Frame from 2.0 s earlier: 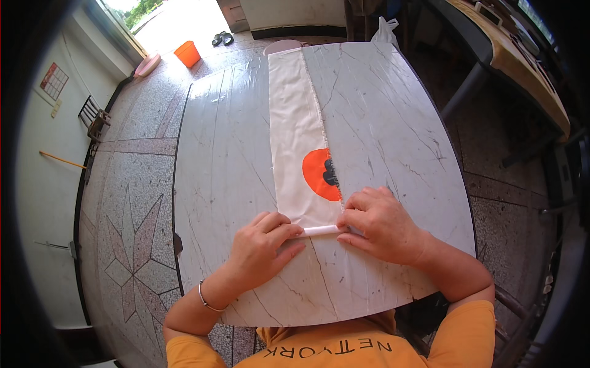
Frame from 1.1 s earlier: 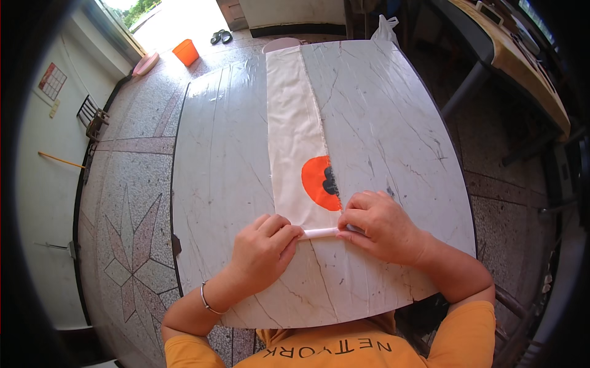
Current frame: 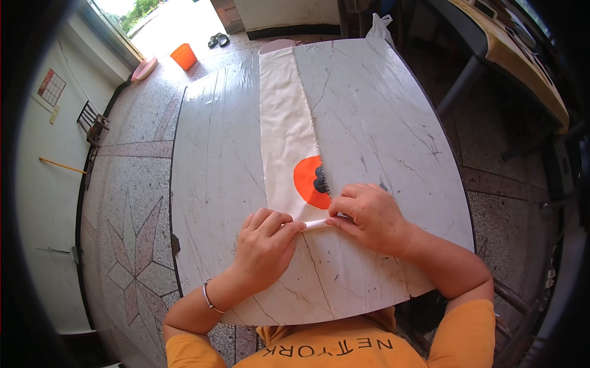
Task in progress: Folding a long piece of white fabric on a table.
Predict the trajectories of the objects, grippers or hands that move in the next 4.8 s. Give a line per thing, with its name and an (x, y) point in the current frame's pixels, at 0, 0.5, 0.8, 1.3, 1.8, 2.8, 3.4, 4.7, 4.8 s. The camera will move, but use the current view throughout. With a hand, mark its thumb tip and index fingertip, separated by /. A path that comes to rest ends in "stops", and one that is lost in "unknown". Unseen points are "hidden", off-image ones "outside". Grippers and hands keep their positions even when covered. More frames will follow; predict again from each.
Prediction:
left hand: (294, 236)/(299, 228) (300, 236)/(299, 231) (298, 234)/(302, 228) (297, 242)/(307, 236) (297, 242)/(311, 233) (301, 236)/(301, 230) stops

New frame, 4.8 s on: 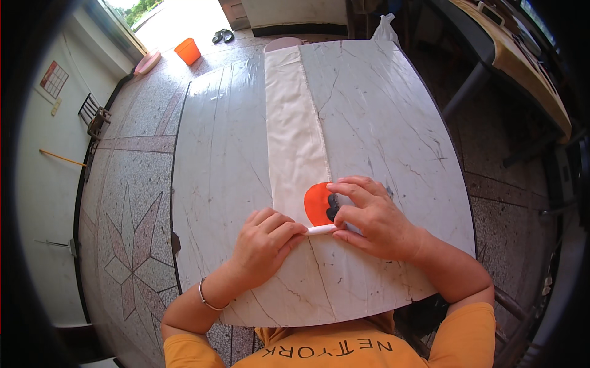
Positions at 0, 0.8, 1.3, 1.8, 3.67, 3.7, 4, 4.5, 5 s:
right hand: (338, 235)/(345, 226) (335, 232)/(341, 221) (335, 230)/(343, 224) (331, 231)/(338, 223) (335, 229)/(340, 219) (335, 229)/(340, 219) (335, 227)/(338, 219) (336, 229)/(339, 220) (333, 229)/(338, 214)

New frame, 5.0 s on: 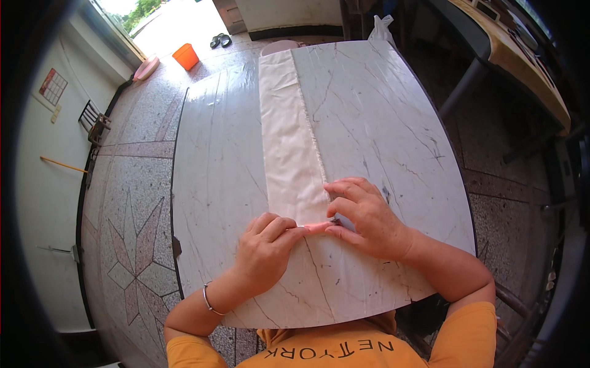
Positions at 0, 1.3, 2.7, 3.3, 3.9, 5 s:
left hand: (296, 238)/(302, 231) (304, 242)/(306, 232) (316, 242)/(317, 234) (310, 238)/(312, 230) (304, 237)/(303, 230) (303, 239)/(303, 234)
right hand: (331, 230)/(335, 216) (338, 236)/(345, 231) (332, 239)/(334, 232) (328, 240)/(326, 225) stops

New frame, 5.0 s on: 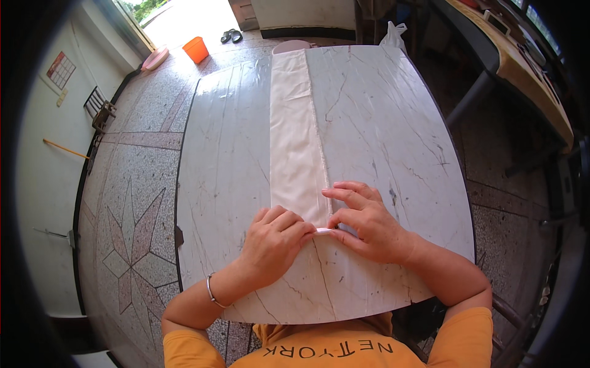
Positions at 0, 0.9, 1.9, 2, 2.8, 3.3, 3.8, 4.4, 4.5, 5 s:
left hand: (308, 236)/(308, 231) (309, 233)/(309, 227) (310, 230)/(313, 222) (309, 229)/(312, 220) (306, 228)/(318, 212) (312, 232)/(312, 225) (308, 233)/(312, 224) (312, 242)/(316, 234) (312, 238)/(315, 231) (310, 237)/(313, 228)
right hand: (333, 233)/(335, 225) (331, 230)/(333, 221) (331, 229)/(335, 216) (332, 230)/(336, 216) (332, 232)/(331, 213) (331, 231)/(332, 217) (327, 242)/(321, 209) (328, 249)/(326, 204) stops

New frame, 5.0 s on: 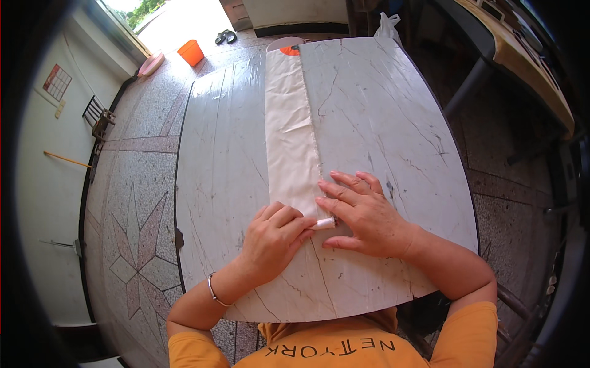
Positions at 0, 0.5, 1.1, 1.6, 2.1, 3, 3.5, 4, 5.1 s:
left hand: (308, 233)/(311, 224) (311, 245)/(314, 238) (311, 242)/(312, 234) (312, 244)/(312, 237) (314, 241)/(315, 233) (319, 249)/(323, 240) (319, 254)/(327, 243) (316, 245)/(320, 236) (314, 245)/(321, 231)
right hand: (327, 244)/(321, 201) (318, 257)/(311, 200) unknown

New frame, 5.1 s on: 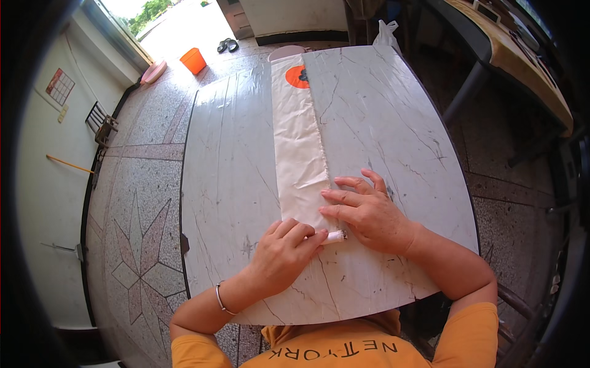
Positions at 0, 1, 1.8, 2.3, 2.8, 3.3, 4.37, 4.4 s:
left hand: (317, 249)/(324, 235) (316, 247)/(319, 240) (315, 247)/(319, 240) (314, 243)/(318, 233) (317, 246)/(321, 239) (310, 232)/(314, 228) (299, 248)/(298, 241) (299, 248)/(298, 239)
right hand: (345, 219)/(326, 212) (344, 221)/(329, 218) (345, 219)/(330, 216) (341, 219)/(330, 215) (343, 217)/(330, 212) (334, 237)/(330, 213) (336, 232)/(331, 213) (335, 232)/(331, 213)

